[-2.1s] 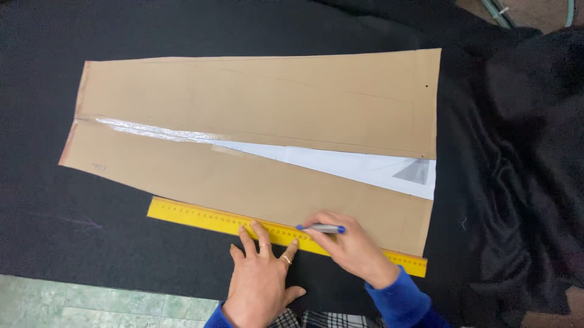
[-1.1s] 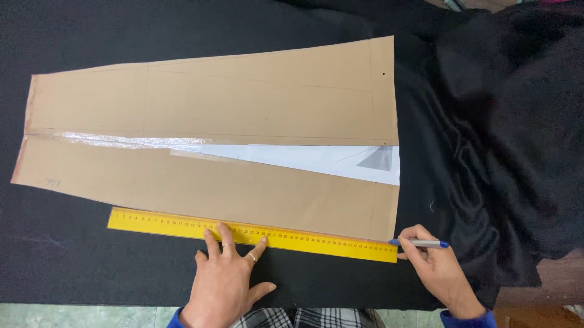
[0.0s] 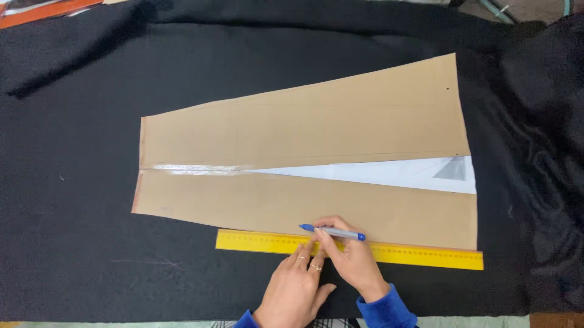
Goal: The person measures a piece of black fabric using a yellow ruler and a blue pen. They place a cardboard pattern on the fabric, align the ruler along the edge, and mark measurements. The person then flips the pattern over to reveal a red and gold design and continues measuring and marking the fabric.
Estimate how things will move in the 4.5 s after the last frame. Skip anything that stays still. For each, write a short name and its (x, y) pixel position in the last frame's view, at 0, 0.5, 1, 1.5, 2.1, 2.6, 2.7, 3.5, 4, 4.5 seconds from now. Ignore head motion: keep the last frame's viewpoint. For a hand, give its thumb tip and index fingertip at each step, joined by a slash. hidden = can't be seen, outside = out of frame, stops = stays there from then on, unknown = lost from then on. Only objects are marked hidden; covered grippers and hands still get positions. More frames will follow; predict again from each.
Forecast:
yellow ruler: (349, 251) (345, 250) (347, 250) (346, 250) (339, 249) (337, 253) (335, 253) (311, 247) (308, 245) (305, 245)
blue pen: (333, 232) (318, 230) (285, 222) (280, 223) (352, 243) (348, 252) (344, 252) (356, 259) (399, 262) (440, 265)
left hand: (332, 288)/(320, 245) (295, 293)/(288, 249) (300, 300)/(291, 246) (300, 300)/(291, 245) (275, 269)/(272, 242) (259, 265)/(253, 244) (257, 267)/(251, 248) (223, 254)/(221, 238) (226, 254)/(232, 235) (228, 252)/(236, 235)
right hand: (319, 232)/(315, 230) (303, 230)/(302, 233) (271, 224)/(273, 229) (265, 225)/(267, 230) (336, 238)/(333, 232) (333, 247)/(333, 232) (330, 249)/(330, 232) (338, 260)/(344, 238) (372, 266)/(391, 241) (411, 265)/(435, 245)

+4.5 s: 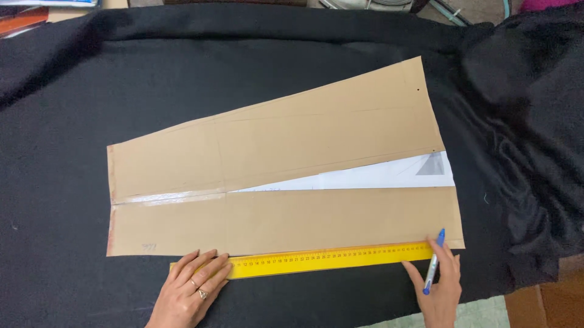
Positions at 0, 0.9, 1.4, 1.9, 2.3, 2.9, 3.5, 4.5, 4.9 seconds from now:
yellow ruler: (304, 261) (324, 259) (333, 259) (333, 258) (337, 257) (340, 257) (340, 257) (327, 258) (330, 258)
blue pen: (434, 261) (457, 260) stops
left hand: (224, 283)/(232, 264) (203, 281)/(203, 265) (216, 277)/(216, 263) (216, 279)/(217, 262) (217, 279)/(218, 262) (216, 281)/(217, 262) (216, 280)/(217, 263) (252, 303)/(247, 265) (256, 322)/(265, 266)
right hand: (407, 264)/(428, 241) (437, 256)/(456, 243) (449, 256)/(466, 246) stops

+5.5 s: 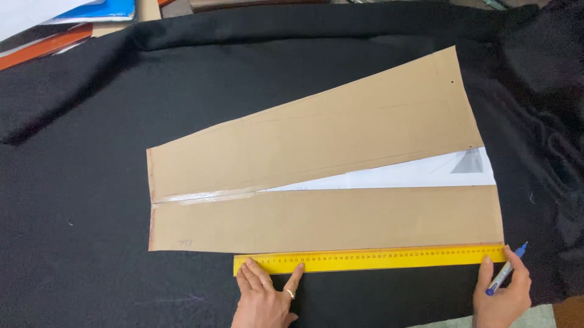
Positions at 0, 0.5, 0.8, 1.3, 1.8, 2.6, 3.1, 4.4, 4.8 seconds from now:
yellow ruler: (368, 260) (367, 260) (363, 261) (360, 261) (360, 260) (358, 262) (305, 218) (117, 166) (117, 166)
blue pen: (506, 269) (424, 254) (314, 249) (304, 245) (294, 242) (399, 250) (410, 225) (312, 276) (292, 278)
left hand: (296, 321)/(303, 265) (302, 324)/(305, 266) (302, 324)/(307, 264) (302, 319)/(308, 265) (301, 313)/(308, 263) (272, 276)/(265, 255) (204, 273)/(201, 272) (265, 258)/(266, 248) (264, 257)/(267, 250)
right hand: (488, 260)/(507, 252) (408, 250)/(399, 240) (298, 252)/(294, 253) (287, 250)/(289, 253) (277, 249)/(279, 251) (381, 239)/(372, 233) (381, 263)/(408, 205) (308, 273)/(311, 250) (288, 282)/(286, 274)

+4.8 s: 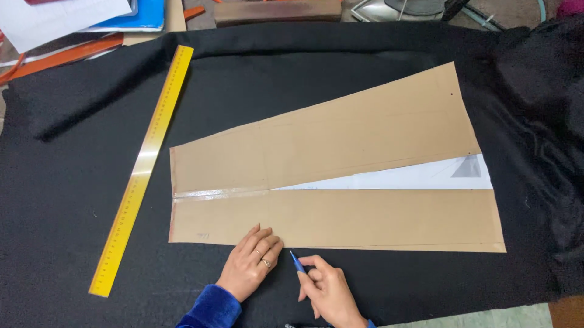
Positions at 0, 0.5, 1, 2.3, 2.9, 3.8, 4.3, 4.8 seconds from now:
blue pen: (303, 272) (299, 268) (298, 270) (537, 262) (526, 252) (516, 207) (510, 182) (524, 238)
tan cardboard pattern with red print: (346, 172) (346, 172) (346, 172) (334, 181) (339, 174) (307, 209) (323, 260) (313, 253)
left hand: (278, 250)/(282, 242) (281, 249)/(283, 242) (282, 247)/(283, 243) (196, 241)/(199, 219) (183, 221)/(195, 208) unknown
right hand: (299, 275)/(297, 268) (295, 271)/(293, 265) (296, 273)/(294, 266) (519, 251)/(513, 248) (519, 265)/(501, 236) outside (487, 172)/(485, 181) (491, 231)/(489, 237)

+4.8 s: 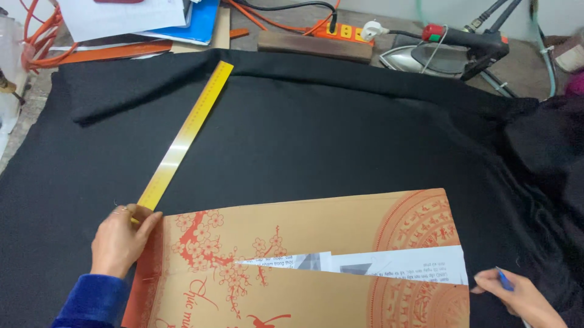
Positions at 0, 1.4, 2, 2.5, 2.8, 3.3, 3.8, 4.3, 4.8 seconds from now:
yellow ruler: (173, 157) (335, 208) (338, 209) (335, 206) (335, 208) (336, 208) (334, 212) (339, 235) (340, 234)
blue pen: (509, 288) (429, 216) (431, 216) stops
tan cardboard pattern with red print: (310, 267) (297, 260) stops
left hand: (159, 216)/(150, 218) (283, 222)/(281, 210) (248, 241)/(243, 220) (249, 239)/(243, 215) (248, 239)/(245, 220) (246, 238)/(243, 219) (244, 218)/(237, 203) (242, 236)/(244, 237) (224, 258)/(239, 244)
right hand: (479, 276)/(477, 282) (432, 217)/(441, 199) (431, 211)/(441, 200) stops

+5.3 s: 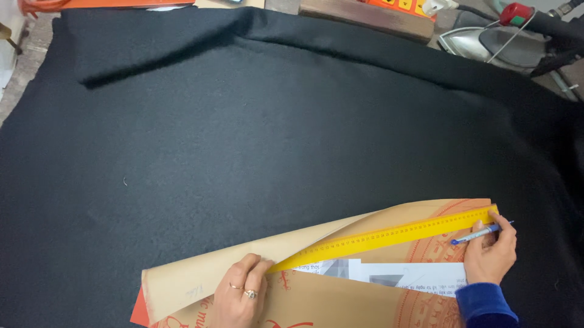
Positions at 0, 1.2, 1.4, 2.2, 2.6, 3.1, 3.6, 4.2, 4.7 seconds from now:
blue pen: (481, 233) (396, 273) (373, 276) (374, 282) (372, 283) (373, 288) stops
tan cardboard pattern with red print: (327, 276) (326, 284) (325, 286) (326, 289) (324, 290) (324, 289) (321, 288) stops
left hand: (257, 270)/(266, 258) (260, 288)/(268, 281) (251, 294)/(261, 282) (176, 317)/(168, 319) (171, 321)/(167, 319) (175, 317)/(176, 310) (236, 303)/(240, 290) (275, 282)/(288, 273) (294, 315)/(290, 327)
right hand: (479, 225)/(493, 214) (390, 247)/(391, 231) (359, 252)/(355, 237) (357, 256)/(354, 247) (358, 257)/(353, 249) (358, 260)/(353, 252) (358, 261)/(353, 252) (360, 263)/(353, 258) (358, 264)/(352, 258)

